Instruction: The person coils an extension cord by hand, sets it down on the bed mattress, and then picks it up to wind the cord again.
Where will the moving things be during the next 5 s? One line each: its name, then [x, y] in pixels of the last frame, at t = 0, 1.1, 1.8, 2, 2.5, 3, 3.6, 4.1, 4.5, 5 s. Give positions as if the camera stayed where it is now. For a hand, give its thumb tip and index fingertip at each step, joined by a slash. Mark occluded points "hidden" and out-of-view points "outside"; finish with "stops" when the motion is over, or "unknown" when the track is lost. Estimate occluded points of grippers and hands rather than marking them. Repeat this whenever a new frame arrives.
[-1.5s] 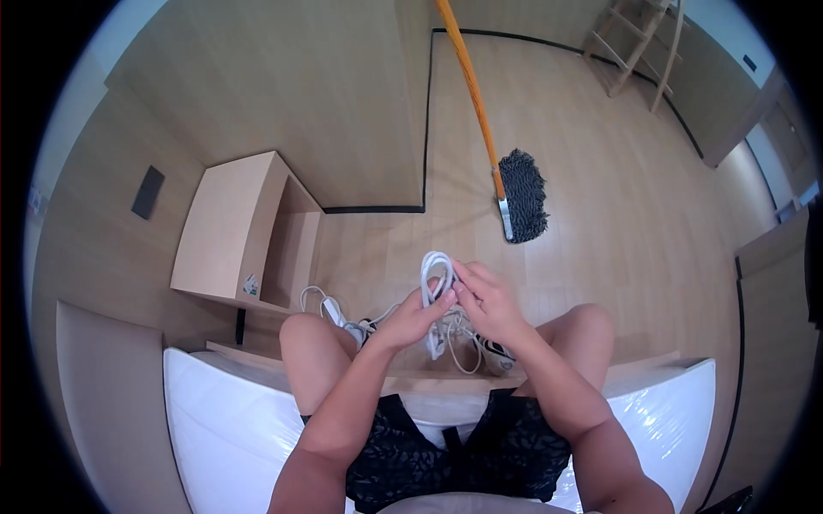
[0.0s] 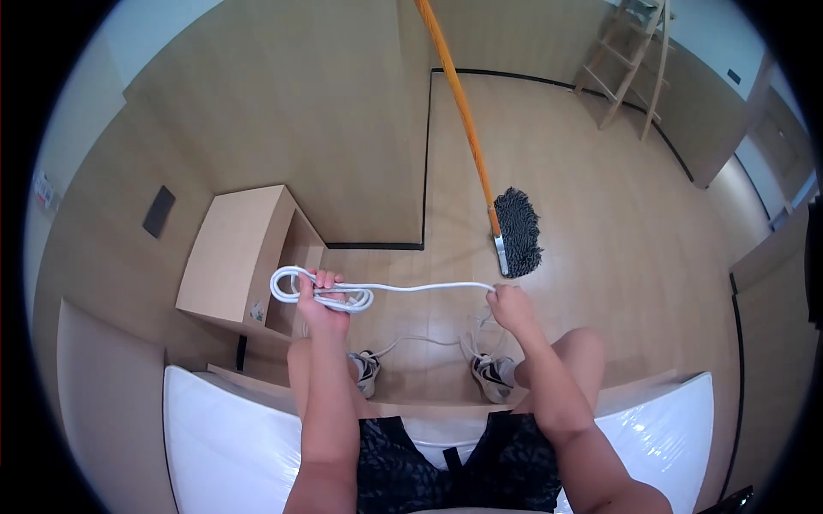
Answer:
white extension cord: [327, 290] [350, 299] [359, 299] [360, 297] [333, 293] [423, 316] [446, 333] [440, 330] [422, 318] [443, 349]
left hand: [300, 273]/[311, 273] [345, 277]/[350, 280] [347, 278]/[354, 280] [349, 279]/[355, 277] [324, 275]/[329, 277] [434, 300]/[428, 304] [462, 351]/[466, 340] [451, 347]/[460, 335] [438, 311]/[445, 323] [458, 367]/[449, 367]
right hand: [495, 287]/[498, 288] [501, 292]/[492, 294] [481, 296]/[485, 295] [453, 320]/[458, 324] [443, 344]/[446, 342] [452, 336]/[456, 322] [451, 338]/[459, 290] [454, 329]/[457, 290] [469, 304]/[470, 305] [466, 306]/[469, 304]

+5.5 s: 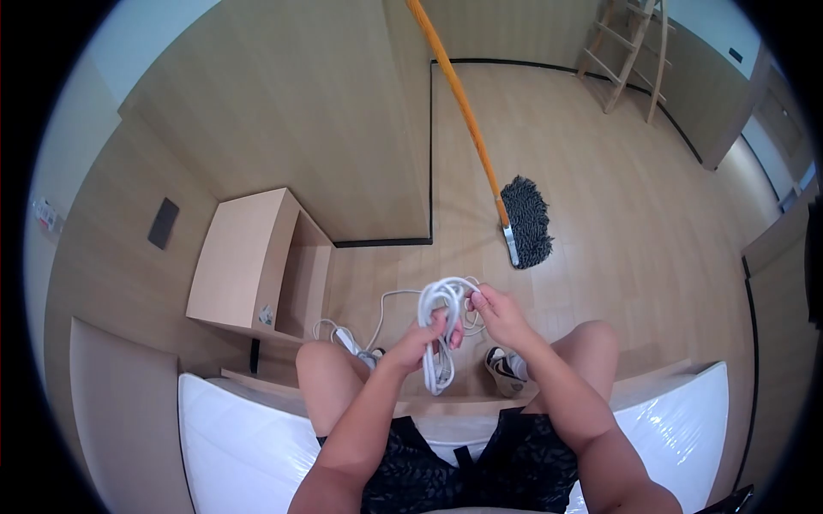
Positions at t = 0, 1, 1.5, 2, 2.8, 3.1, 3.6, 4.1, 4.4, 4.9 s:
white extension cord: [440, 329] [450, 326] [446, 325] [347, 295] [438, 319] [411, 300] [389, 302] [395, 304] [343, 298] [351, 303]
left hand: [442, 313]/[457, 329] [464, 316]/[470, 314] [459, 315]/[462, 320] [326, 274]/[341, 274] [447, 309]/[443, 313] [422, 294]/[421, 288] [401, 310]/[401, 278] [397, 292]/[399, 282] [341, 286]/[340, 278] [340, 294]/[340, 287]
right hand: [475, 294]/[473, 300] [468, 316]/[468, 321] [472, 327]/[459, 318] [464, 340]/[461, 338] [462, 332]/[462, 326] [456, 337]/[454, 329] [439, 332]/[444, 322] [440, 333]/[447, 316] [442, 332]/[440, 319] [447, 337]/[450, 341]

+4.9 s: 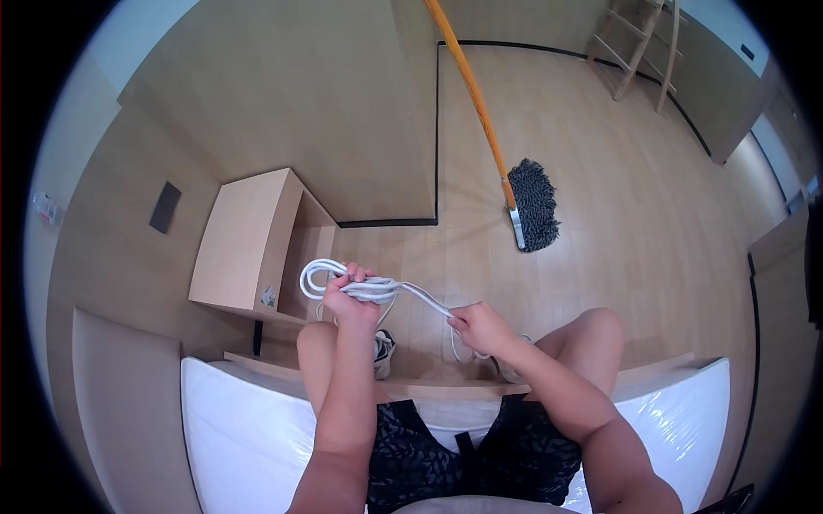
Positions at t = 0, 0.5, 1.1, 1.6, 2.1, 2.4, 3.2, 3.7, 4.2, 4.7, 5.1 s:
white extension cord: [352, 284] [405, 270] [454, 309] [457, 314] [429, 300] [435, 303] [467, 320] [458, 306] [454, 300] [416, 288] [418, 287]
left hand: [342, 274]/[341, 267] [407, 278]/[404, 274] [464, 288]/[468, 299] [465, 301]/[464, 306] [431, 293]/[439, 287] [442, 307]/[443, 302] [482, 322]/[480, 312] [474, 312]/[470, 293] [464, 303]/[461, 292] [430, 276]/[433, 274] [436, 283]/[435, 277]
right hand: [450, 320]/[454, 324] [454, 325]/[460, 320] [461, 315]/[477, 288] [457, 313]/[473, 267] [461, 303]/[463, 306] [477, 286]/[474, 298] [491, 272]/[488, 279] [472, 289]/[464, 279] [470, 295]/[461, 271] [456, 322]/[444, 290] [425, 340]/[450, 291]

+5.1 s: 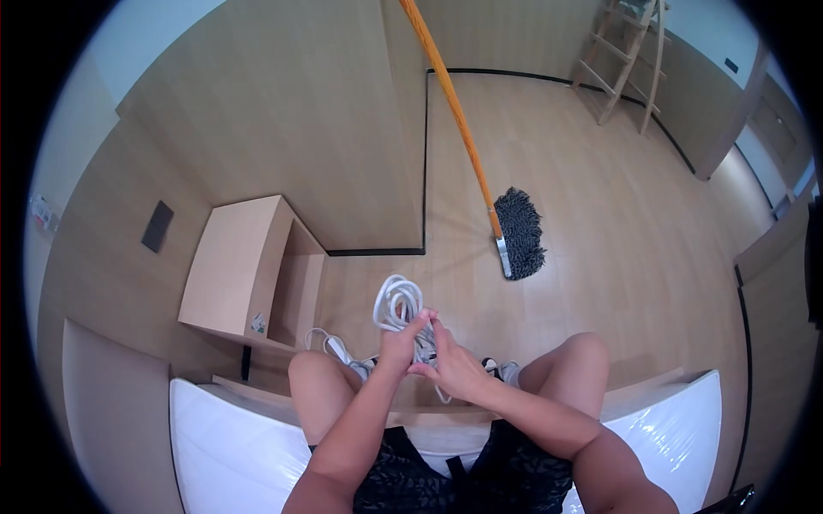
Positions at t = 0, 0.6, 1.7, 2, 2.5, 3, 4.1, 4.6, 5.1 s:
white extension cord: [406, 317] [358, 310] [299, 307] [296, 312] [415, 317] [446, 344] [466, 355] [398, 337] [367, 310]
left hand: [424, 313]/[423, 308] [347, 290]/[353, 285] [284, 293]/[294, 295] [283, 298]/[293, 301] [410, 320]/[406, 316] [452, 317]/[455, 337] [479, 351]/[482, 352] [402, 341]/[416, 340] [359, 289]/[371, 290]
right hand: [413, 369]/[437, 321] [439, 344]/[443, 354] [487, 303]/[487, 301] [474, 331]/[472, 329] [496, 344]/[490, 349] [487, 335]/[481, 332] [491, 303]/[492, 300] [512, 286]/[511, 276] [468, 323]/[463, 313]

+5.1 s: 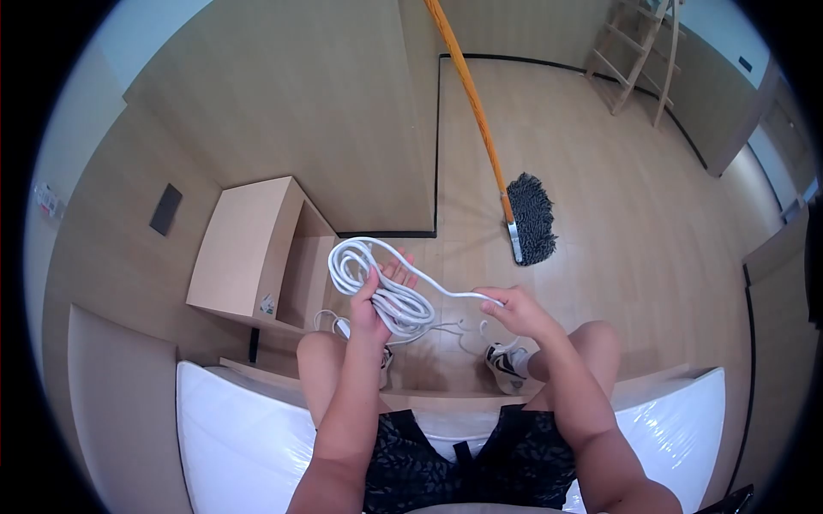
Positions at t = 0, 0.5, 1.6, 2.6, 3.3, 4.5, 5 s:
white extension cord: [379, 289] [396, 293] [456, 335] [463, 341] [471, 334] [449, 316] [418, 300]
left hand: [372, 267]/[384, 269] [395, 275]/[410, 276] [469, 314]/[471, 327] [468, 353]/[481, 333] [484, 351]/[479, 330] [457, 318]/[461, 305] [422, 294]/[434, 273]
right hand: [481, 304]/[476, 294] [477, 315]/[476, 318] [458, 340]/[470, 308] [480, 305]/[492, 293] [492, 288]/[466, 290] [468, 309]/[450, 311] [455, 316]/[448, 329]

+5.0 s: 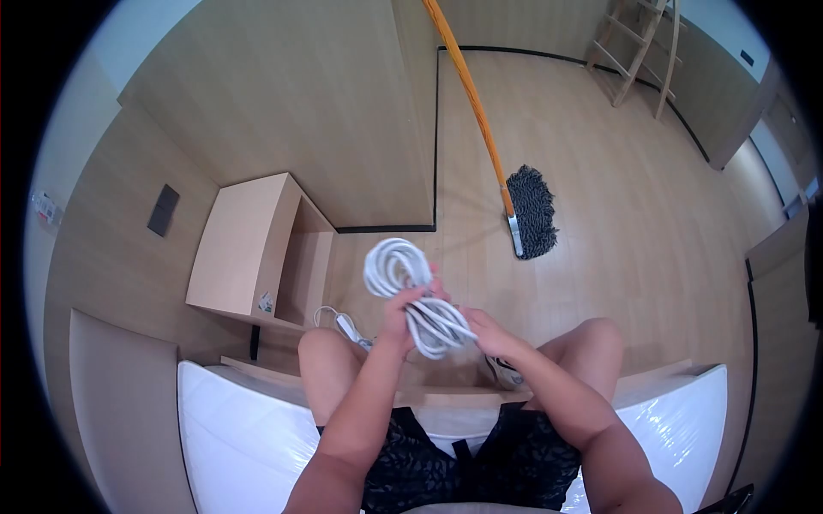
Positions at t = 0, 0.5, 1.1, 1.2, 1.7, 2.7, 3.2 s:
white extension cord: [415, 297] [347, 276] [339, 283] [334, 279] [399, 283] [439, 310] [462, 321]
left hand: [419, 290]/[431, 268] [330, 263]/[338, 248] [319, 272]/[333, 266] [311, 272]/[326, 262] [403, 277]/[396, 267] [455, 316]/[462, 300] [471, 330]/[471, 307]
right hand: [454, 312]/[447, 325] [522, 257]/[526, 255] [482, 313]/[497, 321] [477, 320]/[498, 328] [481, 317]/[487, 315] [500, 280]/[493, 288] [485, 298]/[475, 286]

